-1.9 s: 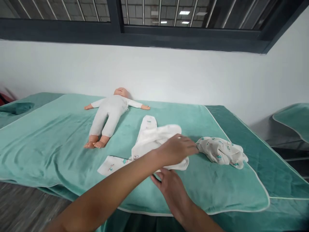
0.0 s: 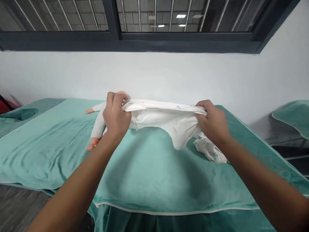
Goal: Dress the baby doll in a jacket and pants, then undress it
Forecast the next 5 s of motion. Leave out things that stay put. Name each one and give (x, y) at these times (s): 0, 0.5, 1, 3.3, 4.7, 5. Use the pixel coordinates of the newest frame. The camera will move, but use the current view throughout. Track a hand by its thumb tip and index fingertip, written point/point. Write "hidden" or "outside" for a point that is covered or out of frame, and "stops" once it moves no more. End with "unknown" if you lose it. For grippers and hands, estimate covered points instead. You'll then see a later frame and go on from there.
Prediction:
white printed baby jacket: (165, 117) (159, 137) (160, 135) (160, 133) (162, 132) (163, 132)
left hand: (123, 105)/(128, 100) (141, 121)/(144, 117) (151, 124)/(148, 120) (152, 120)/(149, 117) stops
right hand: (201, 113)/(196, 108) (175, 122)/(172, 115) (168, 125)/(172, 120) unknown

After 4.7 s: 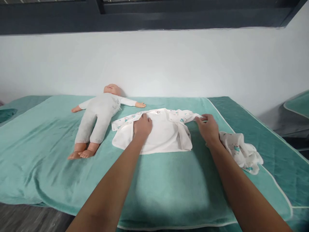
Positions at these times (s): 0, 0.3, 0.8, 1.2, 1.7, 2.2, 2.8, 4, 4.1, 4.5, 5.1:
white printed baby jacket: (161, 131) (162, 131) (161, 132) (161, 132) (161, 132) (161, 131) (161, 126) (157, 133) (156, 133) (154, 133) (150, 135)
left hand: (149, 118)/(146, 116) (149, 118)/(146, 116) (149, 118)/(146, 116) (148, 118)/(146, 116) (148, 118)/(146, 114) (150, 118)/(151, 112) (172, 132)/(170, 131) (130, 126)/(130, 120) (130, 124)/(131, 120) (131, 116)/(132, 120) (135, 123)/(135, 120)
right hand: (194, 119)/(198, 117) (203, 117)/(202, 114) (198, 120)/(196, 114) (200, 118)/(201, 116) (206, 118)/(203, 112) (176, 120)/(176, 116) (180, 115)/(179, 116) (174, 127)/(175, 119) (175, 128)/(176, 120) (157, 128)/(158, 119) (146, 112)/(145, 113)

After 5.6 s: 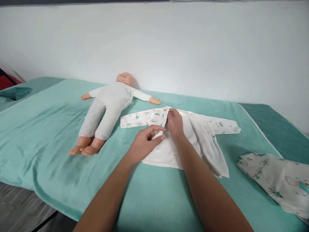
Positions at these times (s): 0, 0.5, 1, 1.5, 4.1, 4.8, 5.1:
white printed baby jacket: (170, 142) (171, 142) (173, 143) (172, 141) (204, 150) (157, 142) (156, 142)
baby doll: (113, 98) (113, 98) (113, 98) (113, 98) (178, 124) (187, 133) (189, 134)
left hand: (163, 135)/(165, 131) (127, 133)/(125, 130) (135, 139)/(140, 133) (147, 148)/(153, 144) (162, 121)/(165, 122) (153, 122)/(153, 118) (145, 115)/(144, 118)
right hand: (167, 111)/(165, 113) (153, 118)/(151, 110) (153, 119)/(151, 111) (172, 123)/(177, 116) (178, 96)/(176, 94) (153, 110)/(159, 109) (155, 110)/(161, 110)

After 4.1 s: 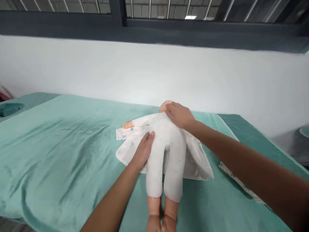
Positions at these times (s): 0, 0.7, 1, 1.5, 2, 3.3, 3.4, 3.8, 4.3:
white printed baby jacket: (189, 155) (151, 152) (149, 152) (151, 152) (151, 153) (148, 142) (148, 142) (146, 139) (157, 136)
baby doll: (168, 134) (176, 141) (177, 142) (178, 142) (177, 141) (172, 134) (172, 134) (166, 136) (166, 139)
left hand: (154, 132)/(157, 133) (146, 134)/(147, 129) (139, 127)/(138, 130) (134, 125)/(134, 129) (146, 125)/(146, 129) (151, 116)/(153, 115) unknown
right hand: (166, 111)/(165, 109) (146, 122)/(151, 121) (148, 122)/(154, 122) (149, 127)/(155, 125) (149, 126)/(152, 127) (188, 124)/(190, 119) (190, 123)/(190, 119) (181, 127)/(181, 120) (179, 127)/(181, 121)

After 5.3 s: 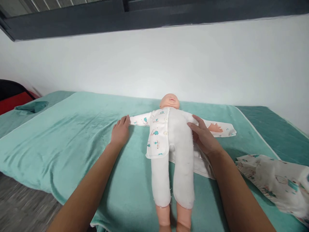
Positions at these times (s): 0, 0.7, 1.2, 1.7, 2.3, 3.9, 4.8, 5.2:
white printed baby jacket: (159, 133) (158, 132) (157, 132) (158, 133) (158, 135) (202, 141) (177, 135) (169, 134)
baby doll: (172, 133) (170, 134) (170, 134) (170, 134) (170, 134) (165, 132) (170, 135) (171, 136)
left hand: (124, 125)/(129, 115) (142, 131)/(146, 124) (153, 155)/(152, 135) (150, 155)/(153, 138) (142, 153)/(149, 154) (186, 121)/(187, 121) (166, 109)/(171, 109) (146, 147)/(150, 141)
right hand: (188, 122)/(191, 115) (209, 122)/(212, 118) (230, 126)/(234, 125) (202, 124)/(206, 118) (208, 123)/(206, 129) (233, 111)/(222, 120) (195, 134)/(188, 127) (180, 162)/(182, 147)

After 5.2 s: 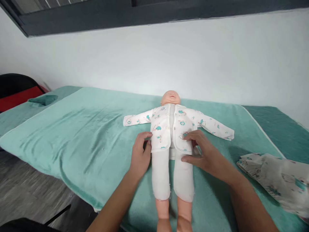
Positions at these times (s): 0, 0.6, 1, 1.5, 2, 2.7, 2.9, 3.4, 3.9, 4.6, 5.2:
white printed baby jacket: (171, 129) (172, 130) (174, 131) (175, 132) (177, 127) stops
left hand: (148, 141)/(153, 135) (150, 153)/(153, 150) (158, 146)/(165, 140) (150, 131)/(152, 127) (161, 121)/(160, 115) (147, 121)/(144, 118) (145, 121)/(141, 119) (145, 122)/(141, 119) (157, 122)/(158, 118) (157, 121)/(156, 117) (158, 126)/(158, 119)
right hand: (182, 156)/(184, 142) (195, 156)/(193, 156) (200, 147)/(199, 146) (201, 133)/(200, 136) (194, 129)/(191, 125) (215, 127)/(212, 125) (221, 130)/(222, 127) (229, 131)/(245, 127) (187, 108)/(189, 114) (183, 110)/(181, 108) (198, 155)/(199, 147)

